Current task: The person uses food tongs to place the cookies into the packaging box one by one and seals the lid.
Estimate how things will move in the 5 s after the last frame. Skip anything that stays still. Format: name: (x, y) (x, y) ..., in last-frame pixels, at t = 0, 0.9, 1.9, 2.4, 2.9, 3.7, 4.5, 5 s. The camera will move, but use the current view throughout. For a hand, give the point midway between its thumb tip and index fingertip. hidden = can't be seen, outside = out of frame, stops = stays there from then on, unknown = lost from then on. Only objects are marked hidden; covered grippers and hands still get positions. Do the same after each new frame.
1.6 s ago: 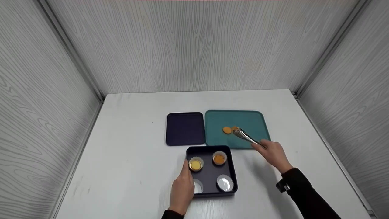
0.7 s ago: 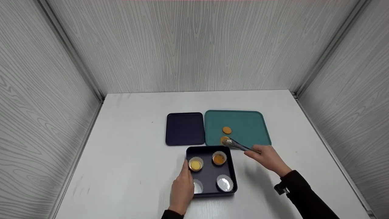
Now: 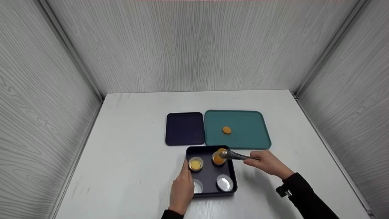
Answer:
metal food tongs: (239, 157) (239, 164) (240, 171) (240, 174) (240, 176) (240, 174) (239, 161) (246, 139)
round orange cookie: (222, 153) (221, 162) (222, 171) (223, 175) (223, 179) (222, 183) stops
right hand: (248, 159) (248, 166) (250, 172) (250, 174) (249, 176) (247, 173) (246, 163) (251, 144)

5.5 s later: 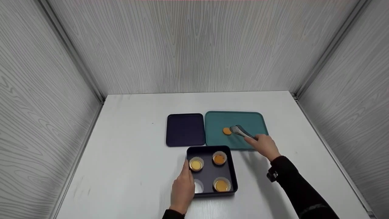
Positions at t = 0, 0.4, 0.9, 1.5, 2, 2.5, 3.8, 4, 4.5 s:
metal food tongs: (246, 134) (242, 135) (240, 135) (239, 136) (239, 136) (236, 138) (228, 138) (227, 139) (218, 146)
round orange cookie: (227, 131) (227, 131) (227, 131) (227, 131) (227, 132) (225, 134) (217, 135) (214, 136) (205, 144)
right hand: (248, 139) (244, 139) (240, 140) (241, 141) (241, 141) (239, 143) (233, 143) (231, 144) (226, 150)

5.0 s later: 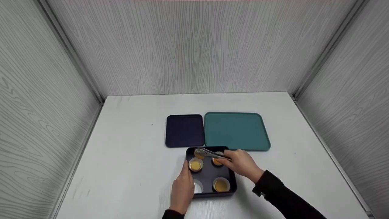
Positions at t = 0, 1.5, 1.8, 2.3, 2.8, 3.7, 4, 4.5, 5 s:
metal food tongs: (214, 155) (212, 181) (212, 183) (212, 183) (213, 180) (222, 169) (227, 164) (235, 158) (249, 154)
round orange cookie: (199, 155) (198, 185) (197, 189) (197, 189) (199, 185) (199, 182) stops
right hand: (221, 159) (220, 183) (217, 186) (218, 185) (219, 182) (229, 173) (232, 170) (241, 165) (252, 162)

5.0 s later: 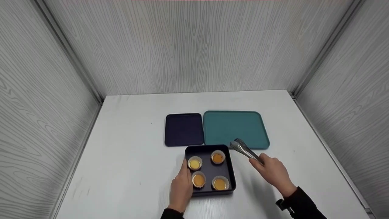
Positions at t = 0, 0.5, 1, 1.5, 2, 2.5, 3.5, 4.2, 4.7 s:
metal food tongs: (248, 153) (253, 159) (251, 162) (250, 163) stops
left hand: (185, 161) (185, 161) (185, 161) (185, 161) (185, 161) (185, 161) (185, 161) (183, 157) (173, 147)
right hand: (251, 160) (257, 167) (256, 170) (256, 171) (254, 172) (254, 174) (253, 174) (251, 166) (245, 167)

